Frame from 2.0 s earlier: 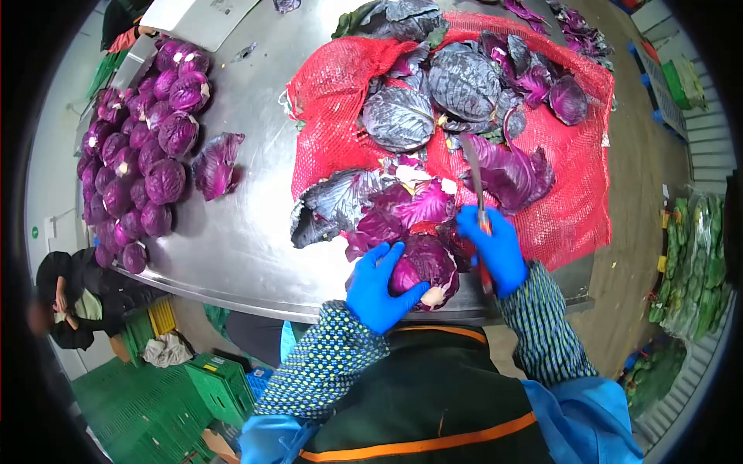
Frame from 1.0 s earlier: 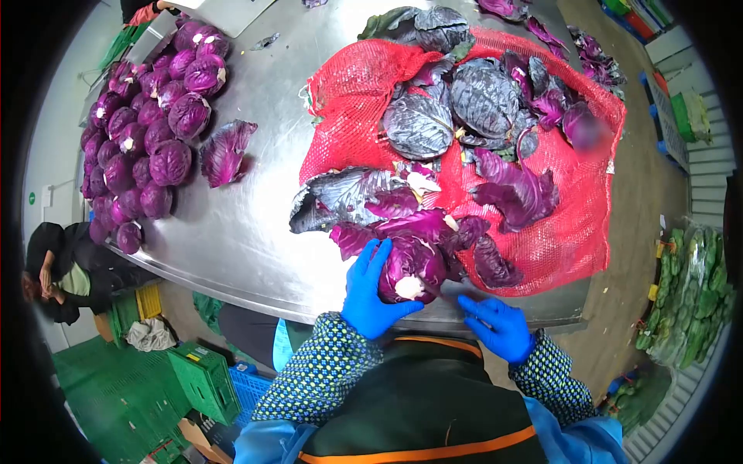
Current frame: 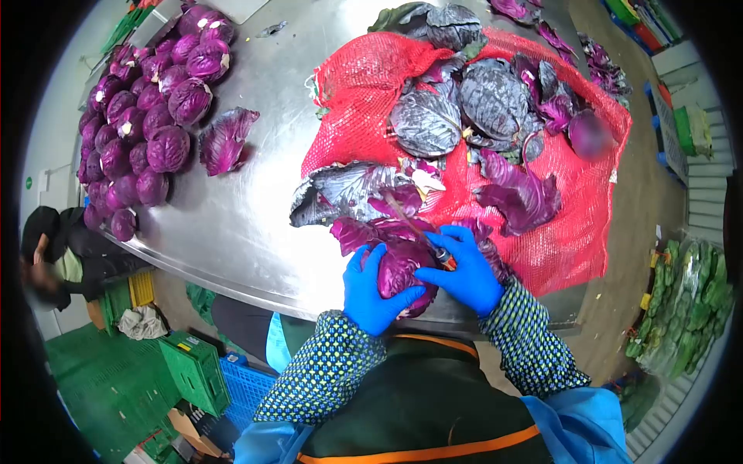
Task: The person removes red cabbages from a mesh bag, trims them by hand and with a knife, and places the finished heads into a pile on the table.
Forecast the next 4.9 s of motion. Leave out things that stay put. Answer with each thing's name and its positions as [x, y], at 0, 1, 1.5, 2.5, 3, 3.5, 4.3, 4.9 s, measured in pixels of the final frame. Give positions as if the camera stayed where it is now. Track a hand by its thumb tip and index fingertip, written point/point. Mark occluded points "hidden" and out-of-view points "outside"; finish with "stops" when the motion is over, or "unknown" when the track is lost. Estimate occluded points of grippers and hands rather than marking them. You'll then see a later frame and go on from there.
curved knife with red handle: [423, 238] [466, 218] [466, 243] [448, 241] [402, 240] [363, 263] [388, 271] [416, 207]
red cabbage: [405, 276] [392, 240] [390, 246] [367, 264] [378, 266] [368, 291] [374, 283] [368, 293]
left hand: [416, 291]/[376, 246] [346, 329]/[333, 267] [410, 278]/[356, 223] [386, 295]/[328, 245] [399, 294]/[354, 244] [382, 314]/[336, 271] [375, 291]/[346, 254] [372, 294]/[332, 270]
right hand: [423, 276]/[430, 235] [456, 239]/[428, 215] [459, 259]/[468, 222] [440, 251]/[448, 218] [402, 239]/[411, 208] [370, 296]/[368, 255] [387, 298]/[372, 254] [404, 238]/[408, 227]

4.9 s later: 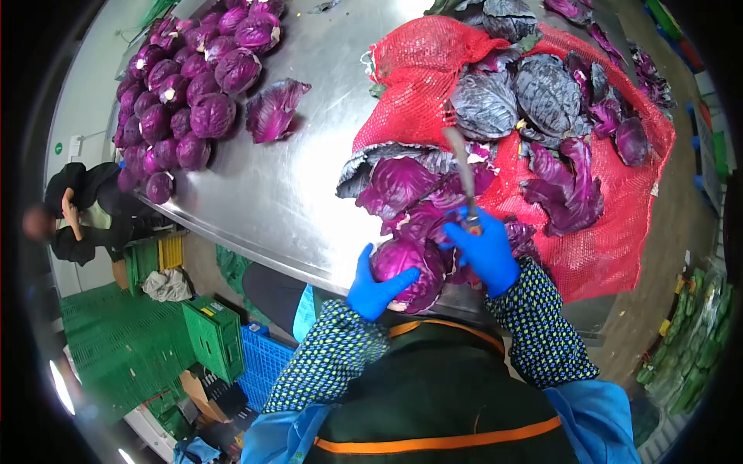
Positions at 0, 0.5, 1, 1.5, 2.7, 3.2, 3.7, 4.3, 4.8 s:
curved knife with red handle: [467, 191] [451, 267] [534, 215] [455, 206] hidden hidden hidden hidden hidden
red cabbage: [407, 274] [415, 278] [411, 283] [388, 234] hidden [136, 186] stops
left hand: [413, 275]/[373, 247] [441, 311]/[389, 253] [409, 335]/[362, 251] [320, 237]/[380, 204] unknown
right hand: [452, 221]/[456, 211] [444, 288]/[455, 266] [515, 211]/[523, 205] [432, 281]/[442, 198] unknown

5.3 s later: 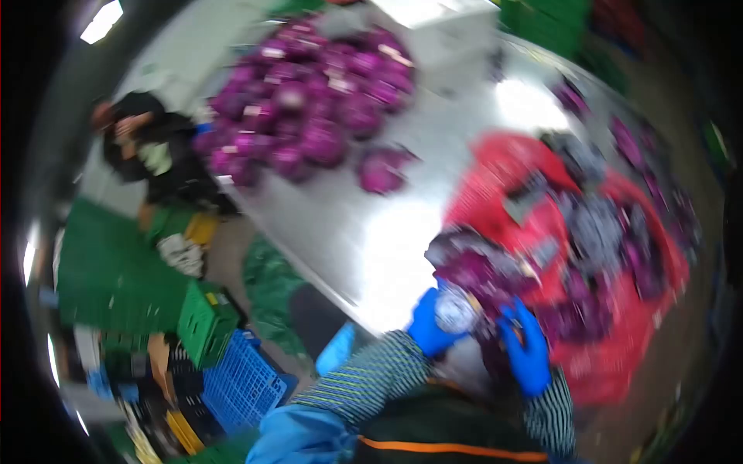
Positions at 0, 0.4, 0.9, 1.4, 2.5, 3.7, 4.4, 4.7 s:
curved knife with red handle: hidden [468, 323] [519, 305] [508, 309] [537, 338] [537, 305] [539, 310] [547, 312]
red cabbage: [455, 310] [463, 316] [477, 318] [471, 313] [477, 317] [476, 320] [466, 305] [460, 307]
small grey cabbage leaf: hidden hidden [440, 321] [400, 266] stops
left hand: [470, 330]/[450, 291] [475, 337]/[458, 289] [449, 336]/[455, 302] [478, 336]/[455, 290] [463, 339]/[472, 297] [482, 357]/[470, 287] [485, 351]/[442, 284] [475, 342]/[430, 282]
right hand: [506, 331]/[515, 302] [477, 347]/[484, 339] [491, 334]/[506, 317] [511, 338]/[518, 313] [521, 346]/[542, 320] [518, 318]/[525, 292] [498, 344]/[515, 326] [514, 339]/[519, 326]

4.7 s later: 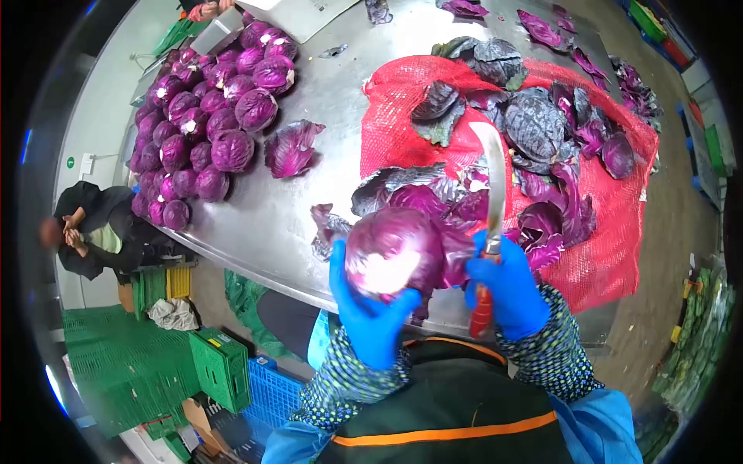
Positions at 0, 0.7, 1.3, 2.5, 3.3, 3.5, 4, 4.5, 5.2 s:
curved knife with red handle: [493, 226] [457, 267] [448, 272] [511, 264] [518, 266] [539, 231] [485, 259] [466, 250] [455, 240]
red cabbage: [392, 255] [436, 286] [437, 280] [461, 294] [443, 292] [426, 322] [423, 292] [419, 280] [429, 281]
left hand: [414, 290]/[341, 242] [450, 313]/[414, 258] [458, 295]/[422, 251] [424, 300]/[431, 267] [399, 285]/[415, 262] [395, 338]/[423, 263] [391, 298]/[408, 265] [435, 303]/[394, 261] [446, 298]/[403, 259]
right hand: [465, 270]/[467, 253] [468, 299]/[469, 274] [477, 297]/[462, 276] [482, 307]/[479, 263] [481, 308]/[475, 260] [502, 257]/[490, 245] [465, 294]/[463, 256] [464, 288]/[466, 261] [461, 267]/[458, 242]

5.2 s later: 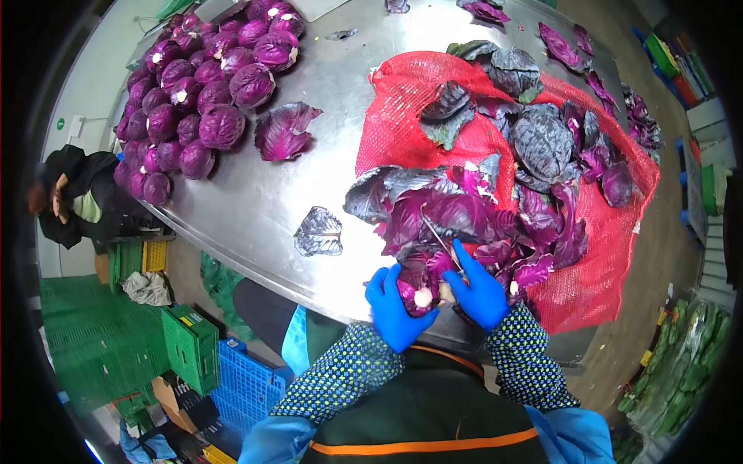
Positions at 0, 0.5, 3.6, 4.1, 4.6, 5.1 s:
curved knife with red handle: [447, 249] [478, 268] hidden hidden hidden [578, 203]
red cabbage: [417, 290] [428, 283] hidden [147, 193] [147, 193] hidden
left hand: [431, 308]/[392, 264] [442, 320]/[405, 257] unknown
right hand: [450, 278]/[450, 252] [468, 283]/[449, 256] unknown

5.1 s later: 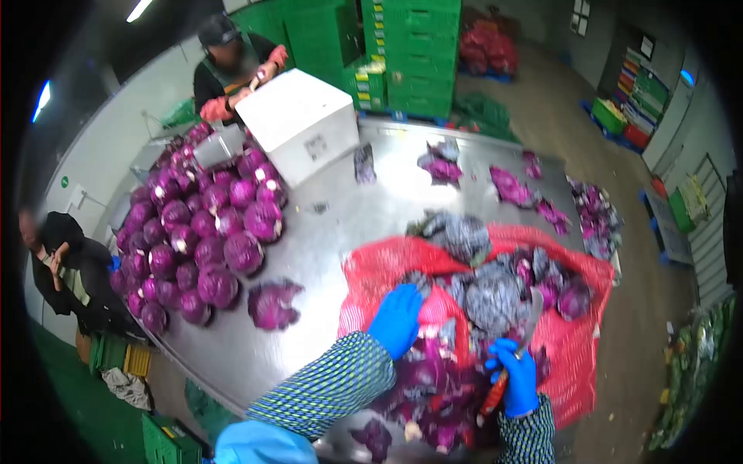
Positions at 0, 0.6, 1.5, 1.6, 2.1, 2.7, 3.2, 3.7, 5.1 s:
curved knife with red handle: [517, 354] [526, 320] [453, 366] [460, 364] [486, 357] [395, 409] [450, 397] [460, 433] [422, 354]
red cabbage: [495, 297] [489, 302] [373, 434] [375, 424] [381, 426] [392, 408] [375, 418] [397, 417] [399, 407]
large grey cabbage leaf: hidden hidden hidden hidden [465, 338] [479, 348] stops
left hand: [415, 323]/[418, 294] [482, 326]/[464, 293] [404, 440]/[408, 413] [402, 441]/[405, 415] [387, 446]/[362, 406] [403, 425]/[366, 386] [381, 439]/[344, 396] [403, 423]/[373, 393] [405, 412]/[376, 383]
right hand: [503, 350]/[499, 344] [512, 328]/[517, 316] [429, 389]/[429, 366] [401, 420]/[397, 384] [466, 355]/[478, 346] [406, 429]/[414, 420] [434, 411]/[434, 398] [469, 440]/[461, 423] [426, 373]/[426, 357]

